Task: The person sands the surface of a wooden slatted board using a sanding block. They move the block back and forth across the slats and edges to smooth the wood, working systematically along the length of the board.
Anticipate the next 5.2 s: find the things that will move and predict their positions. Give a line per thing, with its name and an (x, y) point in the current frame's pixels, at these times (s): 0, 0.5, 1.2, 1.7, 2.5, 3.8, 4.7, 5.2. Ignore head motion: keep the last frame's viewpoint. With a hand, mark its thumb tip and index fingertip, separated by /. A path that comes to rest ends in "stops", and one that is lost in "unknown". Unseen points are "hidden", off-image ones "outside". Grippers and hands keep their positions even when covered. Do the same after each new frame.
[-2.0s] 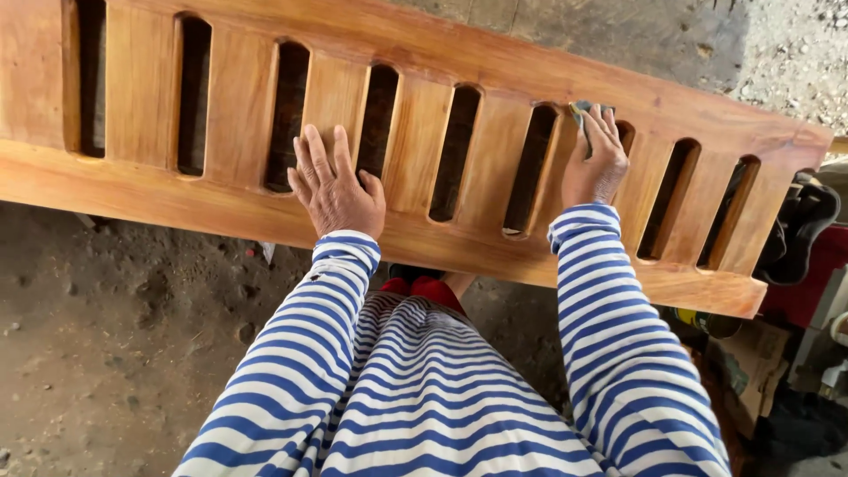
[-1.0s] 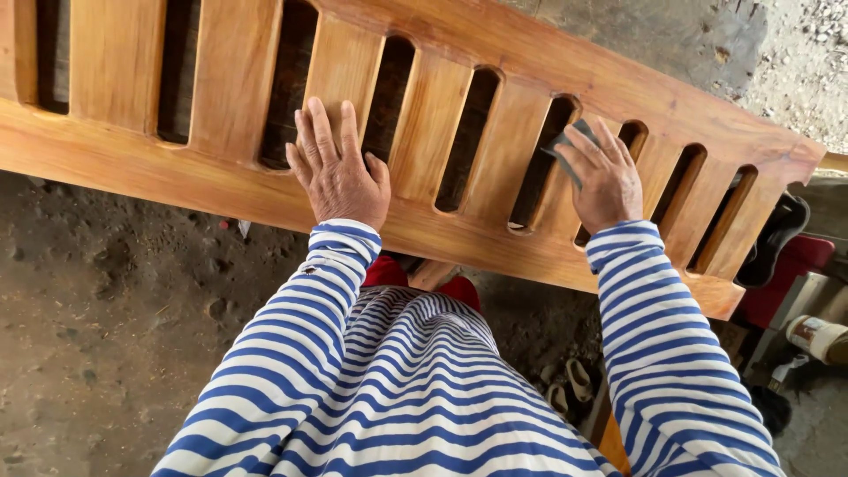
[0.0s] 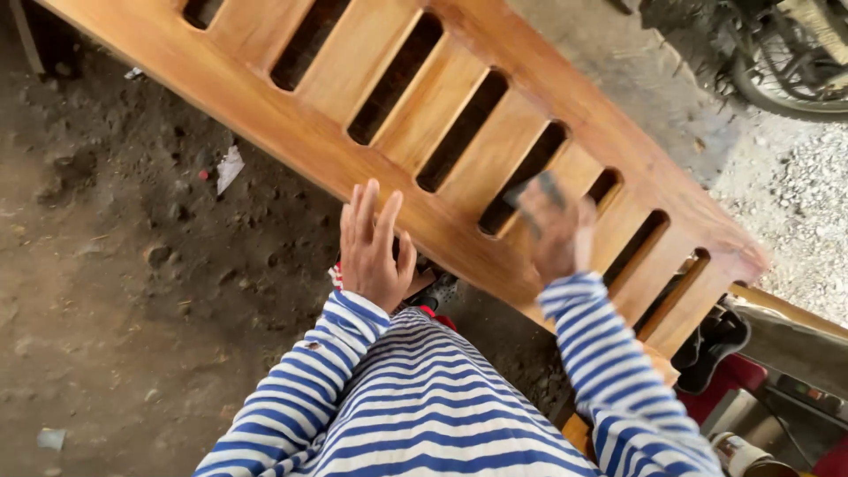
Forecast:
grey sandpaper sanding block: (538, 195) (561, 270) (514, 244) (573, 188) (575, 181) (574, 190) (579, 198) (584, 210)
left hand: (404, 234)/(399, 193) (550, 286)/(524, 243) (521, 262)/(538, 244) (583, 213)/(588, 195) (573, 201)/(582, 190) (576, 207)/(583, 197) (587, 210)/(570, 208) (591, 220)/(574, 227)
right hand: (552, 209)/(531, 183) (571, 261)/(568, 256) (652, 269)/(657, 267) (630, 287)/(642, 277) (637, 291)/(641, 278) stops

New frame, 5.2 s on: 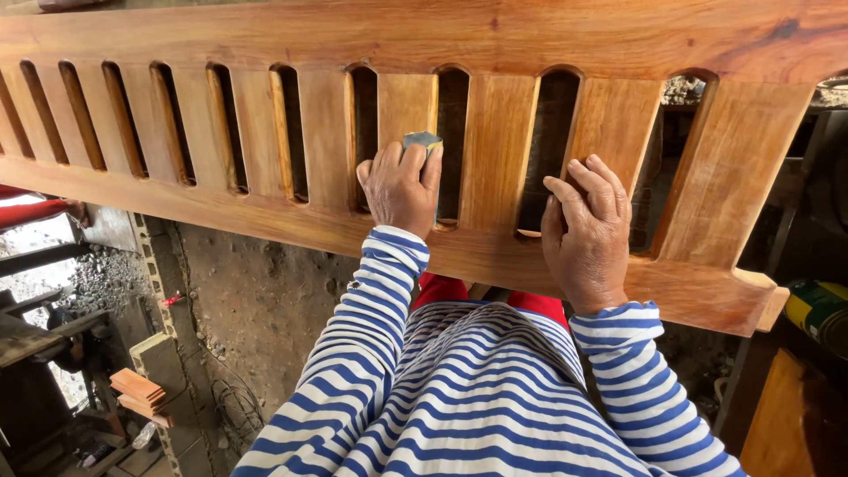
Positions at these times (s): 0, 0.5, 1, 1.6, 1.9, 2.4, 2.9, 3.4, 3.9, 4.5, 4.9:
grey sandpaper sanding block: (421, 144) (416, 113) (418, 78) (416, 102) (415, 146) (417, 140) (422, 196) (413, 113) (376, 67) (386, 59) (410, 147)
left hand: (442, 149)/(422, 170) (439, 116)/(426, 138) (438, 85)/(428, 107) (433, 111)/(430, 133) (440, 155)/(428, 171) (438, 155)/(423, 166) (437, 207)/(419, 214) (427, 119)/(421, 138) (386, 71)/(381, 77) (395, 59)/(389, 74) (409, 153)/(413, 155)

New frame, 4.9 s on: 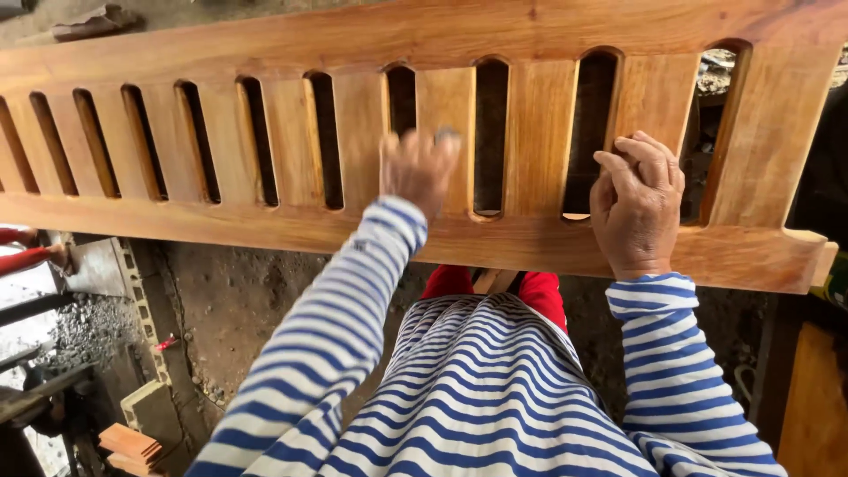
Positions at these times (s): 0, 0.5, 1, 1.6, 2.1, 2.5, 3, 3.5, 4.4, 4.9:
grey sandpaper sanding block: (445, 139) (453, 180) (444, 57) (420, 49) (411, 110) (450, 143) (460, 63) (399, 242) (483, 226) (507, 227)
left hand: (445, 145)/(448, 147) (467, 187)/(451, 203) (457, 61)/(446, 48) (426, 54)/(423, 72) (417, 115)/(418, 108) (451, 146)/(455, 139) (471, 67)/(459, 84) (380, 206)/(382, 223) (495, 225)/(489, 242) (518, 230)/(516, 245)
right hand: (614, 168)/(597, 155) (608, 175)/(596, 162) (614, 176)/(598, 163) (614, 177)/(596, 164) (613, 174)/(593, 160) (615, 174)/(595, 163) (612, 180)/(596, 167) (607, 179)/(596, 172) stops

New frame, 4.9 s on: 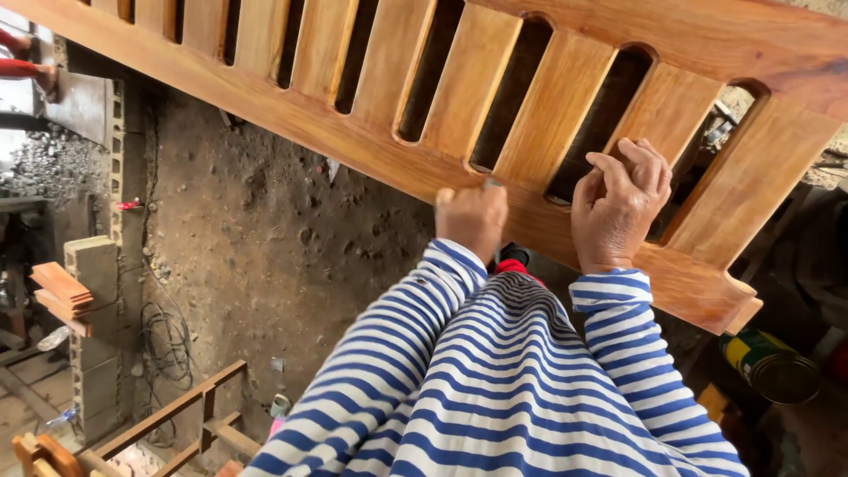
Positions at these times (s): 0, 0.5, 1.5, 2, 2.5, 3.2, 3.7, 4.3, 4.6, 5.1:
grey sandpaper sanding block: (492, 188) (424, 187) (369, 161) (469, 187) (452, 189) (509, 206) (326, 162) (341, 148) (336, 146) (288, 121)
left hand: (500, 195)/(494, 208) (416, 158)/(412, 167) (359, 124)/(359, 138) (472, 188)/(466, 200) (457, 196)/(455, 201) (501, 209)/(500, 222) (307, 132)/(306, 139) (337, 123)/(339, 143) (312, 121)/(309, 125) (285, 90)/(287, 109)
right hand: (599, 174)/(592, 164) (602, 178)/(594, 166) (604, 169)/(590, 155) (605, 171)/(589, 156) (599, 171)/(584, 154) (597, 169)/(581, 153) (597, 169)/(582, 154) (590, 171)/(578, 154) (590, 177)/(576, 155) (571, 177)/(564, 145)

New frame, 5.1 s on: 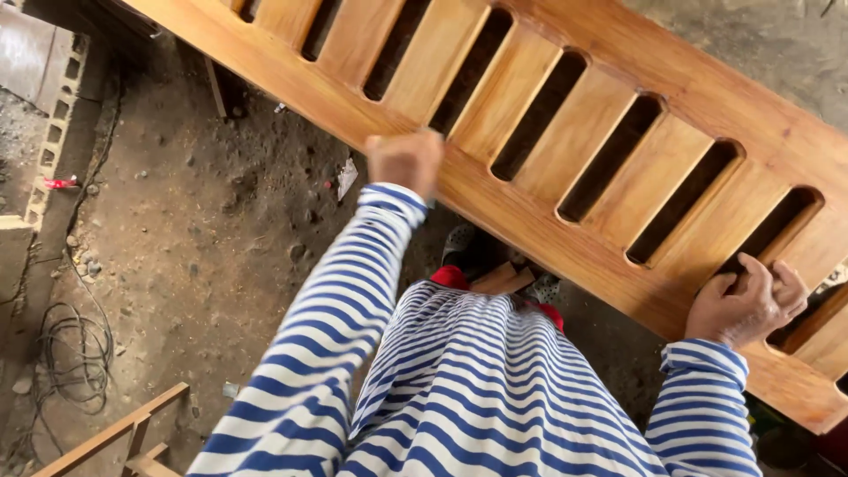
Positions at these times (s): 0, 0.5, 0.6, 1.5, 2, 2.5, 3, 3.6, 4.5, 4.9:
grey sandpaper sanding block: (432, 172) (432, 179) (483, 205) (503, 234) (521, 258) (600, 266) (487, 192) (521, 212) (538, 227) (447, 152)
left hand: (440, 142)/(433, 160) (423, 134)/(412, 160) (490, 181)/(470, 189) (498, 240)/(510, 227) (502, 254)/(519, 246) (447, 150)/(453, 152) (378, 64)/(365, 39) stops
right hand: (740, 288)/(740, 260) (535, 237)/(533, 222) (519, 232)/(518, 215) (511, 221)/(528, 194) (546, 230)/(535, 231) (626, 232)/(627, 255) (487, 144)/(496, 174) (523, 162)/(527, 189) (545, 176)/(547, 207) (438, 103)/(446, 124)

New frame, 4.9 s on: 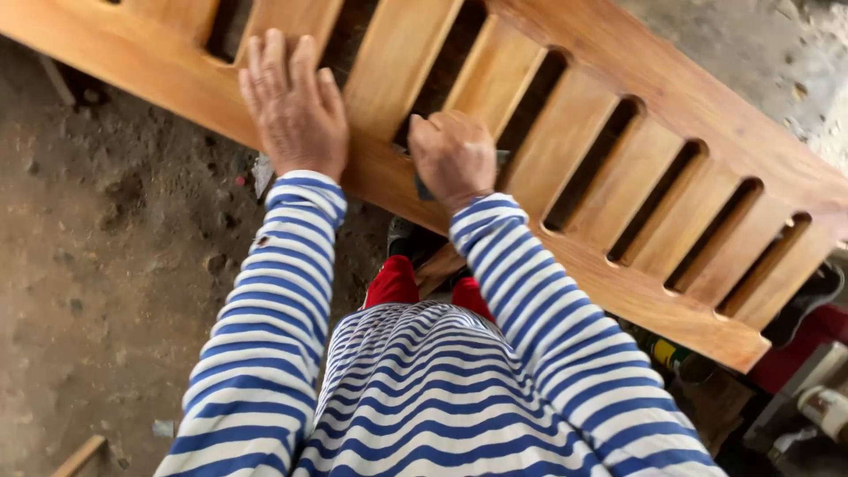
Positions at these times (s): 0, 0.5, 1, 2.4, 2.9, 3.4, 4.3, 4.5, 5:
grey sandpaper sanding block: (431, 179) (677, 302) (537, 246) (545, 238) (670, 304) (736, 329) (661, 300) (605, 285) (586, 284)
left hand: (323, 73)/(308, 40) (333, 71)/(323, 44) (330, 68)/(321, 43) (335, 70)/(325, 47) (461, 106)/(428, 69) (560, 163)/(556, 123) (574, 177)/(566, 129) (598, 225)/(603, 169) (579, 265)/(605, 259)
right hand: (414, 123)/(426, 145) (723, 273)/(700, 294) (498, 201)/(499, 223) (506, 191)/(510, 209) (713, 277)/(695, 301) (789, 305)/(771, 327) (698, 275)/(683, 298) (633, 245)/(626, 269) (652, 272)/(611, 294)

